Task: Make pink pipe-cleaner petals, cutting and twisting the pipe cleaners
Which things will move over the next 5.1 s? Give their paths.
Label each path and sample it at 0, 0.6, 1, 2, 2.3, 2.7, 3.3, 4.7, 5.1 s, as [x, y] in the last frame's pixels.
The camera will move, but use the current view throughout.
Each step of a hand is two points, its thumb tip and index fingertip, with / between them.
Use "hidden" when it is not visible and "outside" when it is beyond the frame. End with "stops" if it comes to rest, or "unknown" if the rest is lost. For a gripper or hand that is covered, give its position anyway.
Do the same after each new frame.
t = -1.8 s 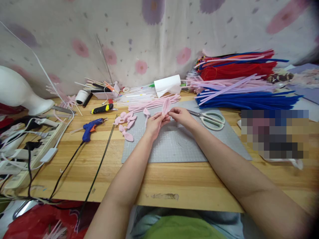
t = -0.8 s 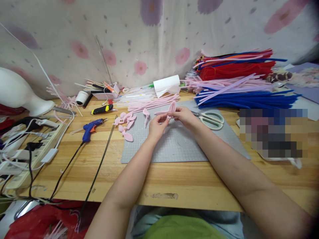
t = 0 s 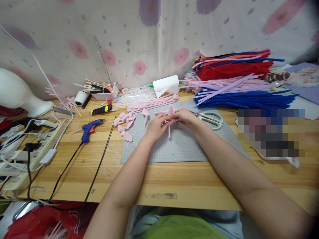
pink pipe-cleaner petal: [171, 113] [170, 114] [172, 111] [165, 109] [163, 109] [161, 109] [166, 110] [169, 109] [170, 109]
left hand: [171, 122]/[172, 121] [170, 122]/[172, 123] [170, 119]/[169, 117] [165, 115]/[166, 114] [165, 114]/[165, 114] [162, 114]/[160, 113] [168, 117]/[168, 117] [170, 114]/[169, 114] [170, 114]/[169, 116]
right hand: [169, 118]/[172, 117] [169, 119]/[173, 118] [168, 116]/[171, 116] [168, 116]/[170, 117] [167, 115]/[169, 117] [165, 116]/[167, 119] [166, 112]/[168, 114] [166, 112]/[167, 110] [168, 113]/[168, 111]

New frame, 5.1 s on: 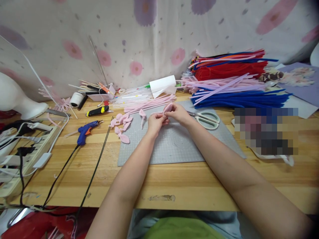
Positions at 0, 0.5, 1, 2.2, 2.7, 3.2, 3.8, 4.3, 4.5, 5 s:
pink pipe-cleaner petal: [167, 110] [165, 110] [166, 111] [161, 109] [161, 109] [164, 110] stops

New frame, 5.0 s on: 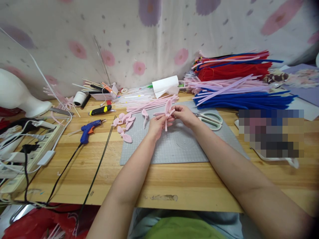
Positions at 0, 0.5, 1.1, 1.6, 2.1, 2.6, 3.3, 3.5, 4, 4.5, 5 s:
pink pipe-cleaner petal: [168, 110] [168, 110] [161, 109] [165, 109] [165, 108] [163, 108] [166, 109] [166, 109] [163, 107] [165, 108] [169, 118]
left hand: [168, 116]/[170, 115] [169, 115]/[171, 115] [163, 114]/[164, 115] [167, 114]/[167, 115] [166, 113]/[167, 114] [165, 114]/[166, 114] [166, 115]/[168, 112] [166, 115]/[168, 113] [162, 114]/[163, 112] [166, 114]/[167, 114] [169, 123]/[173, 126]

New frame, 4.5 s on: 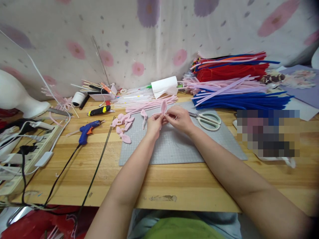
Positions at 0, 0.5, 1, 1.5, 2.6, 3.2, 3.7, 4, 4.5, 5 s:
pink pipe-cleaner petal: [164, 109] [168, 119] [177, 112] [162, 117] [160, 113] [156, 111] [159, 110] stops
left hand: [165, 114]/[166, 115] [168, 123]/[172, 127] [177, 118]/[168, 108] [161, 119]/[158, 108] [165, 116]/[166, 118] [161, 112]/[162, 115] [164, 111]/[163, 116] [162, 111]/[158, 118] [163, 112]/[164, 112] [164, 113]/[165, 114]
right hand: [167, 116]/[168, 119] [171, 118]/[170, 120] [170, 117]/[174, 119] [166, 115]/[165, 118] [165, 115]/[166, 117] [159, 116]/[161, 117] [162, 119]/[162, 119] [161, 116]/[162, 118] [161, 117]/[163, 118] [164, 114]/[166, 117]

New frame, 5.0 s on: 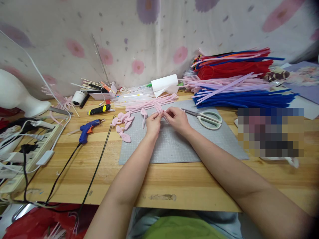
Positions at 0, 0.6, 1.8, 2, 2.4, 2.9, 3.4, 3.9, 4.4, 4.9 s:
pink pipe-cleaner petal: [159, 109] [156, 109] [158, 109] [159, 110] [163, 113] [165, 113] [163, 114] [161, 113] stops
left hand: [164, 112]/[165, 112] [163, 111]/[162, 115] [163, 110]/[161, 113] [163, 110]/[161, 113] [167, 114]/[168, 115] [167, 115]/[167, 118] [164, 113]/[164, 114] [161, 114]/[161, 118] [163, 115]/[162, 114] [163, 116]/[163, 114]

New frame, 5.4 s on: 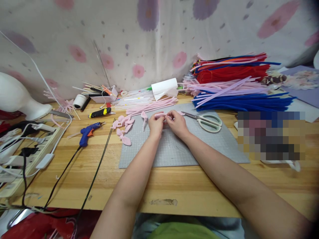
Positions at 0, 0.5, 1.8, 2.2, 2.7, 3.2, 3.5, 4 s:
left hand: [165, 117]/[164, 113] [166, 116]/[165, 117] [163, 115]/[162, 116] [163, 116]/[162, 118] [162, 115]/[161, 116] [162, 117]/[162, 118] [163, 117]/[163, 116] [161, 118]/[162, 119]

